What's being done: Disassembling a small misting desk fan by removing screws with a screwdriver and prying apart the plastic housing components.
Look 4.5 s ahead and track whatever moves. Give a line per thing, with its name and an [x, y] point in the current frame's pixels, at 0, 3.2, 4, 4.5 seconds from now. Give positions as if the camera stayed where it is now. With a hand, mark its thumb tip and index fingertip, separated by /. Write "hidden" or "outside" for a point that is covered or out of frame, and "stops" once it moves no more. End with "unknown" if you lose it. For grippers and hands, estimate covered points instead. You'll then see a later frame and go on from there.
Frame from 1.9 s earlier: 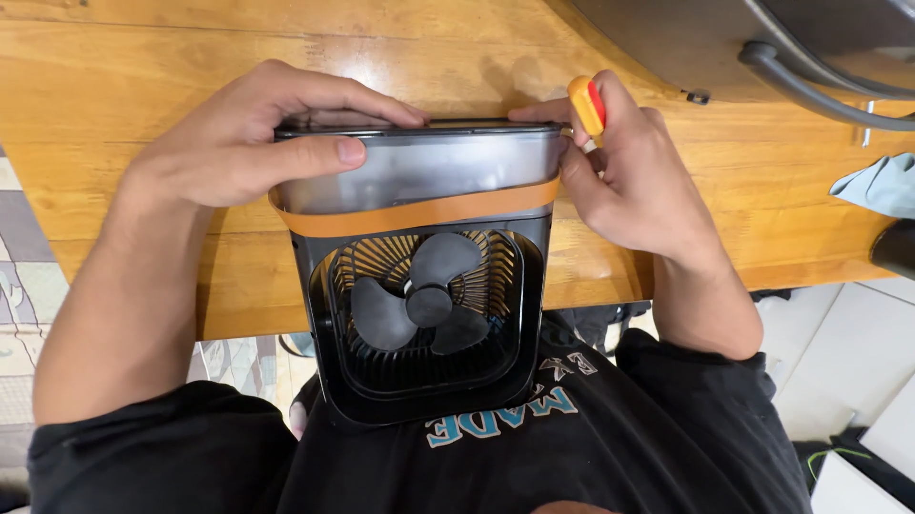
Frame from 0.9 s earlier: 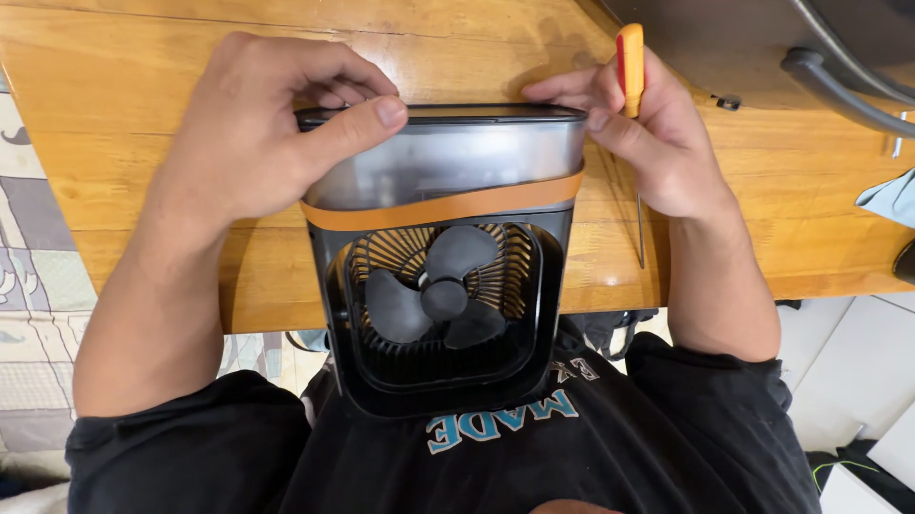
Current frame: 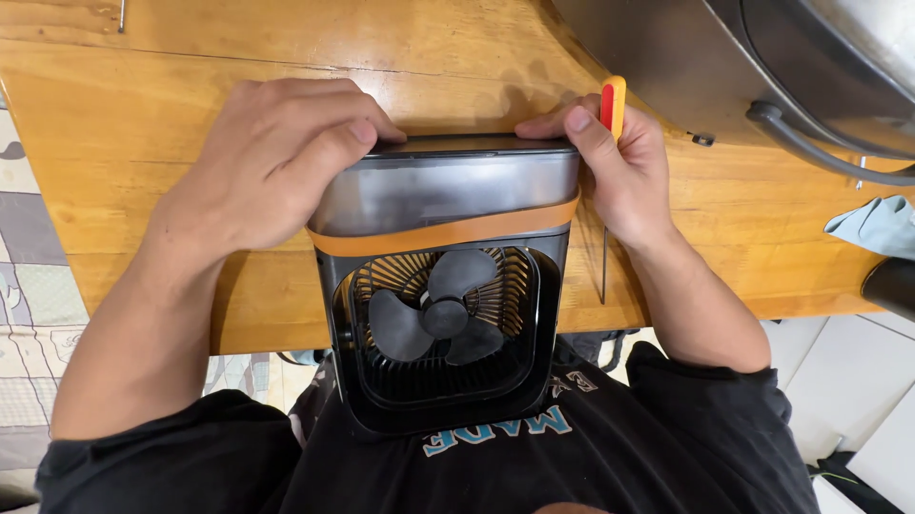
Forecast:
small black misting fan with orange strap: [445, 283] [390, 292] [397, 282] [452, 322]
black plastic water tank lid: [455, 146] [300, 46] [337, 137] [387, 157]
yellow and red screwdriver: [612, 136] [786, 110] [476, 21] [550, 89]
left hand: [359, 119]/[385, 149] [334, 89]/[257, 59] [360, 123]/[389, 109] [361, 163]/[422, 158]
right hand: [572, 108]/[531, 133] [701, 112]/[655, 60] [428, 2]/[462, 22] [511, 97]/[560, 119]

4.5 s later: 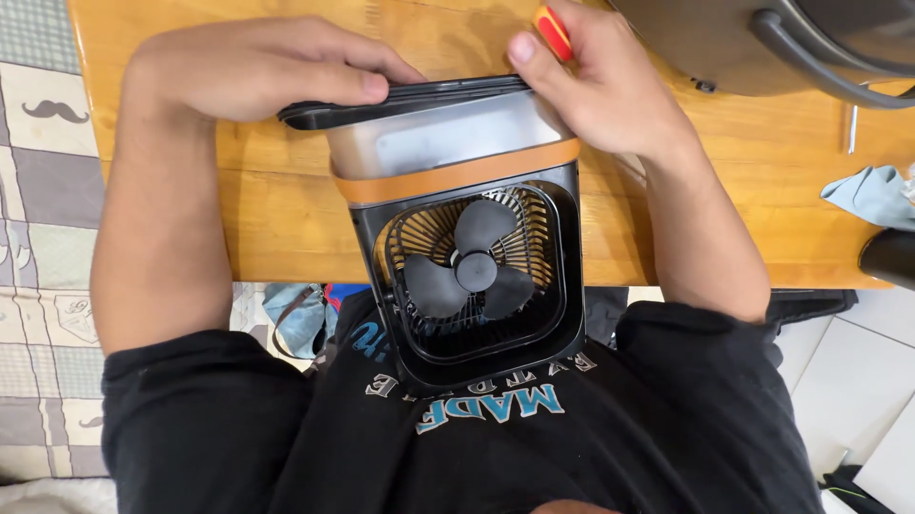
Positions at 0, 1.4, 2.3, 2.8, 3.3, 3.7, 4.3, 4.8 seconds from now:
small black misting fan with orange strap: [465, 240] [501, 204] [504, 219] [503, 223] [502, 223] [503, 221] [504, 214] [502, 210]
black plastic water tank lid: [407, 97] [508, 80] [514, 99] [512, 103] [512, 103] [511, 96] [503, 89] [496, 86]
yellow and red screwdriver: [556, 40] [659, 68] [636, 75] [622, 73] [618, 69] [622, 62] [642, 59] [649, 66]
left hand: [386, 91]/[439, 103] [425, 4]/[457, 69] [449, 82]/[468, 92] [459, 82]/[490, 100] [460, 93]/[490, 100] [457, 79]/[485, 97] [454, 81]/[482, 90] [452, 86]/[463, 97]
right hand: [521, 43]/[564, 75] [625, 54]/[648, 92] [601, 75]/[610, 94] [591, 69]/[565, 100] [585, 77]/[590, 104] [590, 60]/[555, 92] [613, 36]/[625, 79] [614, 38]/[640, 79]

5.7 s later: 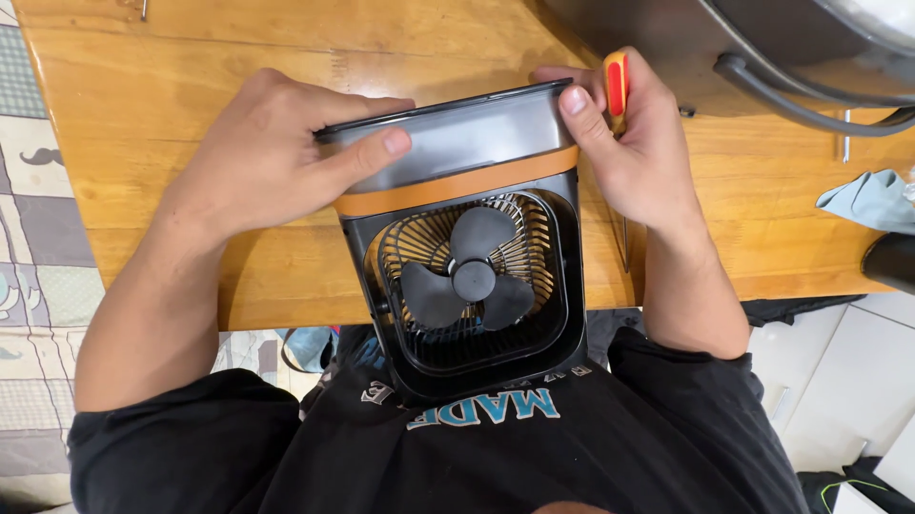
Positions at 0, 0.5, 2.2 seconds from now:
small black misting fan with orange strap: [463, 246] [408, 220] [411, 223]
black plastic water tank lid: [443, 106] [351, 78] [345, 75]
yellow and red screwdriver: [618, 117] [770, 153] [709, 169]
left hand: [398, 145]/[405, 121] [301, 118]/[325, 47] [509, 152]/[504, 116]
right hand: [567, 93]/[605, 116] [775, 160]/[740, 150] [626, 180]/[604, 139]

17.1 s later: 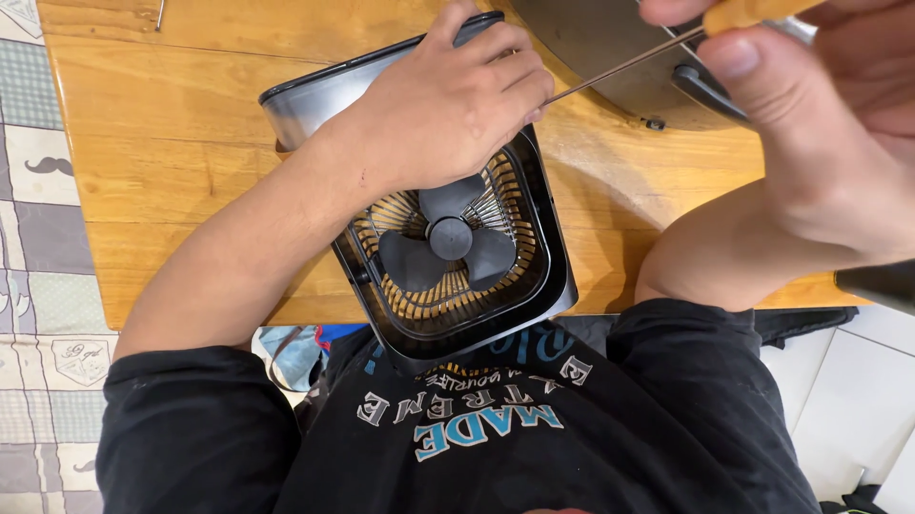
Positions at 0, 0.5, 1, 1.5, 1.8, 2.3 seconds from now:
yellow and red screwdriver: hidden hidden outside outside [754, 2] outside

